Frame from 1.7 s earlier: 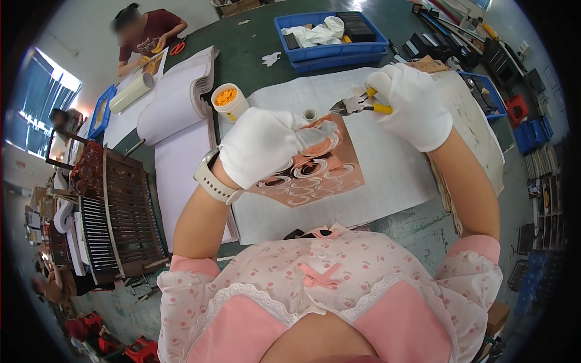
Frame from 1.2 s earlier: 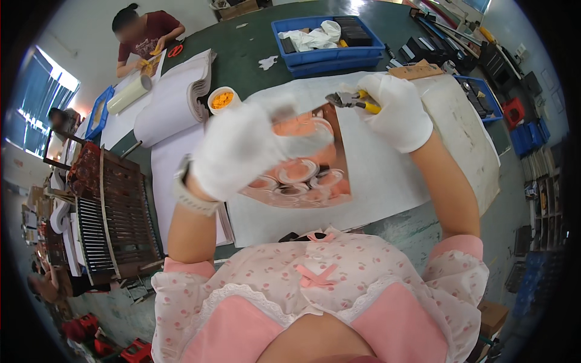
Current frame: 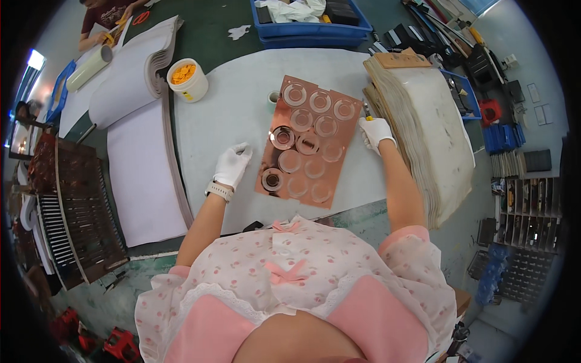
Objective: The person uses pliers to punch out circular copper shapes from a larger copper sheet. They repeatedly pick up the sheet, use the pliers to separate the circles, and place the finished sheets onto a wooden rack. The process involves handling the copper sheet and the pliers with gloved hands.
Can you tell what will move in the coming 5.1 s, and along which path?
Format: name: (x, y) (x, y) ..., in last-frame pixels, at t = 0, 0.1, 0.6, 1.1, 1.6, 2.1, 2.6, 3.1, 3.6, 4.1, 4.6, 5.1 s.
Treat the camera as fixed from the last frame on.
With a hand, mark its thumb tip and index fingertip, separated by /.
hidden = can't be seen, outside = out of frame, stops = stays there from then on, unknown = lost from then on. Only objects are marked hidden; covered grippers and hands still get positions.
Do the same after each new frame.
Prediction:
yellow-handled pliers: (367, 113) (368, 113) (377, 123) (379, 101) (388, 86) (395, 80) (369, 69) (378, 72) (380, 72) (348, 96) (345, 74) (342, 75)
copper sheet with ring patterns: (308, 142) (308, 142) (308, 148) (289, 145) (254, 152) (255, 157) (264, 155) (263, 139) (254, 131) (257, 137) (254, 126) (249, 124)
left hand: (251, 148)/(248, 148) (255, 149)/(252, 148) (286, 149)/(277, 153) (245, 165)/(248, 168) (201, 189)/(203, 196) (206, 191)/(208, 192) (215, 192)/(218, 189) (205, 175)/(209, 173) (191, 125)/(198, 129) (209, 112)/(217, 111) (190, 104)/(203, 99) (183, 109)/(197, 106)
right hand: (360, 121)/(362, 131) (361, 122)/(362, 130) (365, 124)/(367, 126) (359, 105)/(358, 98) (345, 98)/(352, 81) (352, 88)/(360, 71) (359, 84)/(350, 72) (364, 83)/(362, 71) (354, 78)/(358, 69) (341, 86)/(342, 83) (322, 76)/(325, 67) (318, 83)/(325, 70)

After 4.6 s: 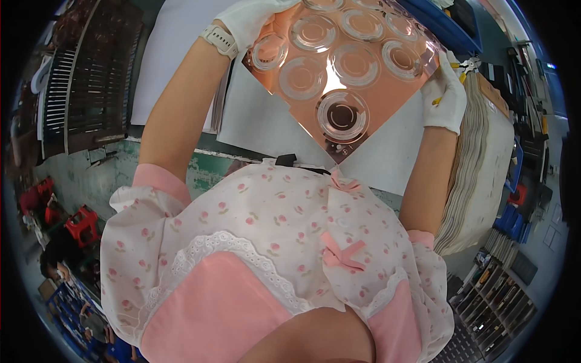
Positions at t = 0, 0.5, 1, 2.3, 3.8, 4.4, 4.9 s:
yellow-handled pliers: (461, 71) (455, 70) (407, 80) (347, 130) (316, 147) (370, 111) (385, 125)
copper sheet with ring patterns: (345, 56) (340, 52) (285, 65) (284, 64) (304, 67) (312, 59) (319, 50)
left hand: outside outside/(302, 2) (245, 61)/(244, 63) (328, 123)/(329, 89) (256, 99)/(263, 109) (269, 72)/(275, 74) (277, 58)/(286, 51)
right hand: (442, 57)/(446, 51) (433, 60)/(439, 54) (393, 73)/(385, 69) (340, 130)/(338, 122) (310, 151)/(311, 142) (371, 88)/(362, 97) (396, 101)/(385, 107)

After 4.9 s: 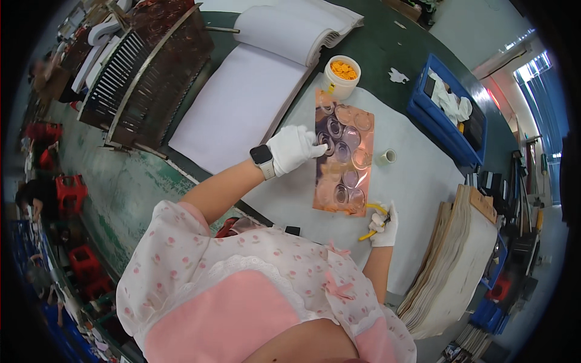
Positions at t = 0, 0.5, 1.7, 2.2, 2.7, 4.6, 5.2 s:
yellow-handled pliers: (379, 222) (378, 221) (379, 226) (340, 220) (321, 212) (366, 232) (402, 173)
copper sheet with ring patterns: (344, 152) (271, 78) (228, 103) (231, 108) stops
copper sheet with ring patterns: hidden hidden hidden (163, 25) (169, 23) (312, 185) (314, 183)
left hand: (310, 150)/(319, 145) (231, 36)/(232, 27) (271, 109)/(270, 108) (123, 27)/(120, 23) (150, 18)/(147, 4) (339, 137)/(328, 125) (362, 180)/(362, 152)
right hand: (394, 204)/(384, 208) (397, 205)/(386, 208) (397, 210)/(388, 214) (335, 229)/(334, 229) (317, 212)/(316, 214) (359, 230)/(357, 226) (390, 166)/(397, 171)

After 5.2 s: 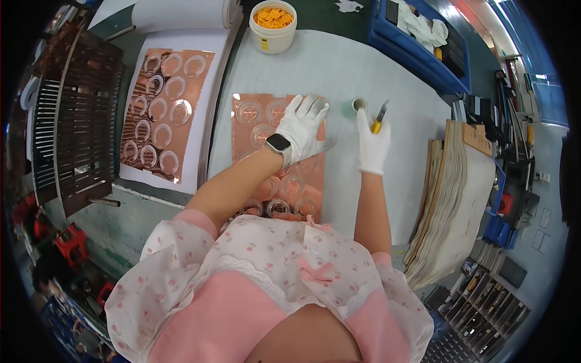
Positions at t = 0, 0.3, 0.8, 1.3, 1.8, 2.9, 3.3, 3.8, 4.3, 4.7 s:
yellow-handled pliers: (379, 120) (392, 93) (390, 117) (342, 119) (342, 119) (362, 196) (359, 187) (460, 210) (437, 222) (435, 228)
copper sheet with ring patterns: (278, 156) (278, 151) (280, 149) (280, 149) (280, 147) (284, 142) (282, 138) (342, 184) (350, 215) (351, 218)
small green tape roll: (353, 108) (372, 97) (377, 94) stops
left hand: (333, 138)/(325, 105) (330, 112)/(315, 84) (322, 103)/(317, 97) (308, 108)/(319, 99) (308, 108)/(320, 98) (243, 160)/(238, 149) (287, 187)/(285, 168) (372, 180)/(382, 173) (364, 198)/(388, 189) (359, 198)/(390, 197)
right hand: (362, 115)/(372, 117) (379, 94)/(388, 99) (380, 115)/(386, 113) (345, 128)/(348, 119) (343, 127)/(348, 122) (352, 201)/(348, 196) (337, 193)/(342, 185) (420, 204)/(435, 198) (437, 234)/(451, 222) (441, 238)/(451, 231)

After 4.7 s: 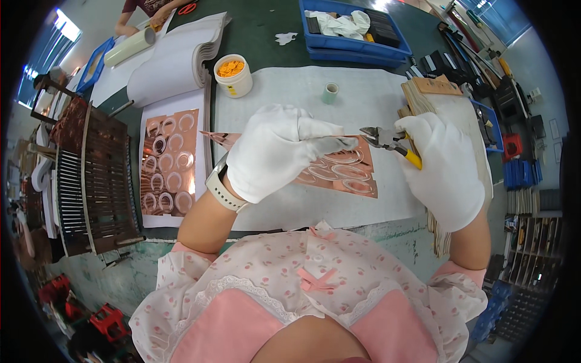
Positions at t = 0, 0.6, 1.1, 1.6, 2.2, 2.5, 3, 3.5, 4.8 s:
yellow-handled pliers: (392, 142) (393, 147) (416, 134) (407, 146) (406, 146) (406, 146) (407, 146) (407, 146) (436, 134)
copper sheet with ring patterns: (316, 165) (318, 167) (328, 164) (333, 166) (334, 165) (333, 165) (333, 165) (334, 165) (352, 159)
left hand: (314, 147)/(335, 135) (312, 149)/(339, 135) (326, 146)/(354, 134) (341, 149)/(353, 140) (345, 151)/(354, 141) (345, 153)/(355, 142) (345, 152)/(356, 141) (346, 153)/(357, 141) (340, 150)/(351, 137)
right hand: (407, 149)/(405, 133) (413, 150)/(416, 143) (418, 142)/(430, 132) (436, 143)/(436, 138) (439, 144)/(440, 135) (440, 144)/(439, 133) (440, 146)/(439, 134) (441, 144)/(440, 135) (422, 157)/(425, 143)

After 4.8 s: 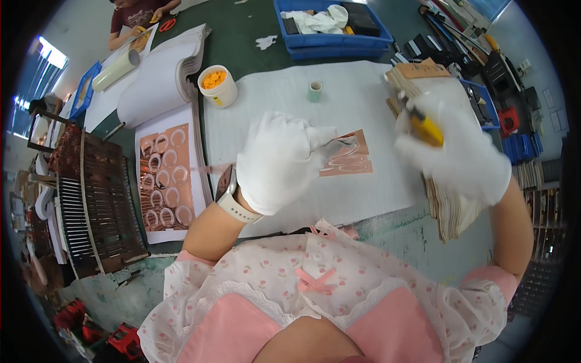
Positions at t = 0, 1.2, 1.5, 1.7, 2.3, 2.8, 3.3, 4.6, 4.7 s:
yellow-handled pliers: (418, 119) (422, 95) (412, 101) (366, 173) (396, 111) (347, 151) (321, 160) (287, 219) (314, 185)
copper sheet with ring patterns: (336, 156) (332, 126) (328, 129) (332, 129) (328, 150) (321, 139) (344, 127) (324, 145) (329, 144)
left hand: (324, 148)/(333, 134) (299, 148)/(319, 119) (300, 149)/(317, 120) (302, 148)/(315, 121) (300, 145)/(311, 123) (291, 134)/(286, 115) (289, 137)/(281, 112) (282, 148)/(279, 121) (282, 149)/(279, 122)
right hand: (406, 145)/(408, 130) (391, 128)/(390, 133) (386, 129)/(387, 144) (369, 165)/(369, 176) (375, 137)/(362, 142) (343, 148)/(317, 163) (325, 155)/(302, 160) (281, 223)/(270, 218) (294, 213)/(279, 212)

